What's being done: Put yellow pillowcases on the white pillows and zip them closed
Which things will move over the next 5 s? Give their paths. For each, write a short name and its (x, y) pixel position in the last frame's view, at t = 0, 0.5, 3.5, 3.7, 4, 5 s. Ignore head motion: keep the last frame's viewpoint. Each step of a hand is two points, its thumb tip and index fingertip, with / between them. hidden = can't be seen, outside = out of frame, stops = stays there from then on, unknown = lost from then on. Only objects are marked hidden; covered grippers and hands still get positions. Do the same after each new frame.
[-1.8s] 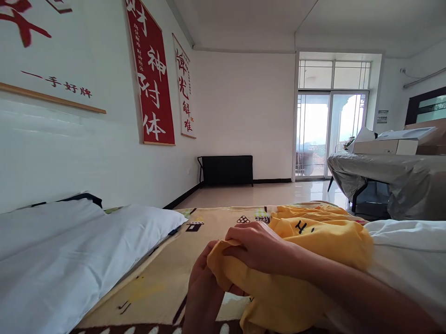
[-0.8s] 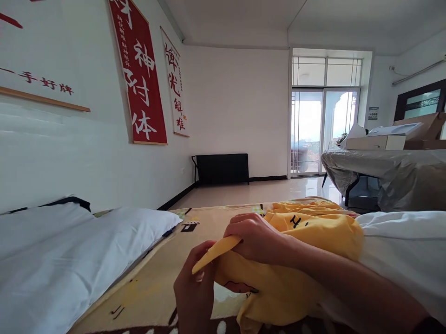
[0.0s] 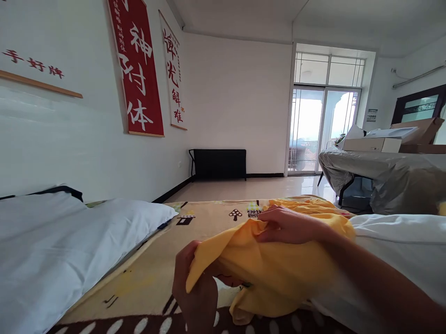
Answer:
yellow printed pillowcase: (272, 262) (292, 237) (284, 245) (272, 244) (281, 229) (275, 190)
white pillow with navy side band: (387, 260) outside hidden hidden outside outside
left hand: (207, 256)/(200, 246) (226, 192)/(225, 181) unknown
right hand: (258, 241)/(269, 238) (301, 206)/(321, 212) (351, 203)/(371, 197) (365, 214)/(363, 209) (374, 190)/(379, 197) (435, 208)/(424, 205)

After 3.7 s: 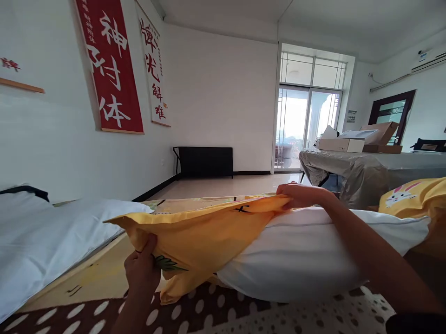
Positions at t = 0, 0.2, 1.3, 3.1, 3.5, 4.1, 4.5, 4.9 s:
yellow printed pillowcase: (206, 234) (211, 221) (214, 190) (183, 213) (176, 226) (191, 220) (189, 225) (186, 224)
white pillow with navy side band: hidden (306, 251) (295, 250) (274, 244) (278, 240) (284, 240) (280, 243) (281, 246)
right hand: (284, 207)/(285, 203) (284, 189)/(294, 194) (332, 202)/(331, 200) (255, 203)/(251, 201) (247, 201)/(241, 205) (241, 219)/(239, 224) (237, 222)/(236, 225) (237, 226)/(235, 230)

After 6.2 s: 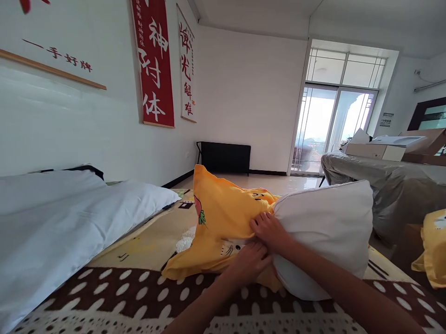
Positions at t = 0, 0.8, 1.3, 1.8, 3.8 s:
yellow printed pillowcase: (223, 223) (229, 228) (231, 233) (232, 238) (272, 207)
white pillow with navy side band: (314, 239) (311, 250) (316, 254) (318, 255) (260, 253)
left hand: (268, 262)/(265, 263) (272, 266)/(268, 263) (279, 276)/(280, 266) (257, 289)/(256, 301) (222, 218)/(222, 213)
right hand: (257, 227)/(256, 228) (257, 232)/(257, 220) (249, 259)/(252, 236) (250, 246)/(251, 247) (275, 223)/(272, 224)

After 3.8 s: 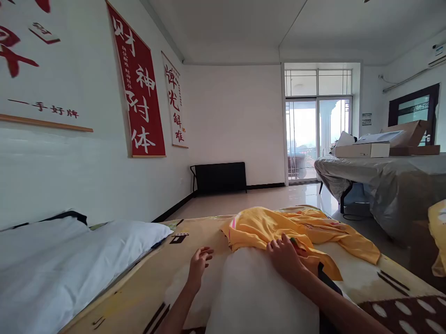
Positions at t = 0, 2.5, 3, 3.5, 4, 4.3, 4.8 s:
yellow printed pillowcase: (268, 229) (257, 274) (261, 263) (260, 271) (261, 272) (263, 278) (267, 287)
left hand: (214, 252)/(215, 246) (183, 291)/(181, 287) (211, 247)/(212, 262) unknown
right hand: (272, 250)/(269, 251) (325, 280)/(326, 291) (294, 233)/(303, 243) (294, 249)/(294, 255) (276, 272)/(270, 256) outside/(312, 298) outside/(336, 312)

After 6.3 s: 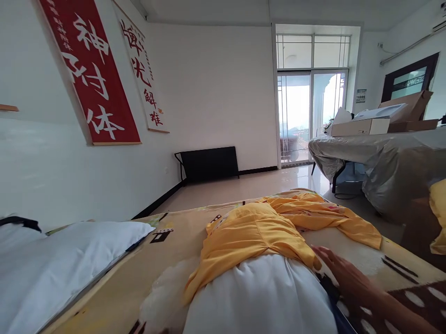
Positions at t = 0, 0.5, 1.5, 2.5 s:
white pillow with navy side band: (261, 297) (247, 262) (265, 325) (250, 322)
right hand: (328, 278)/(314, 250) (322, 236)/(315, 222) (284, 306)/(280, 320) outside

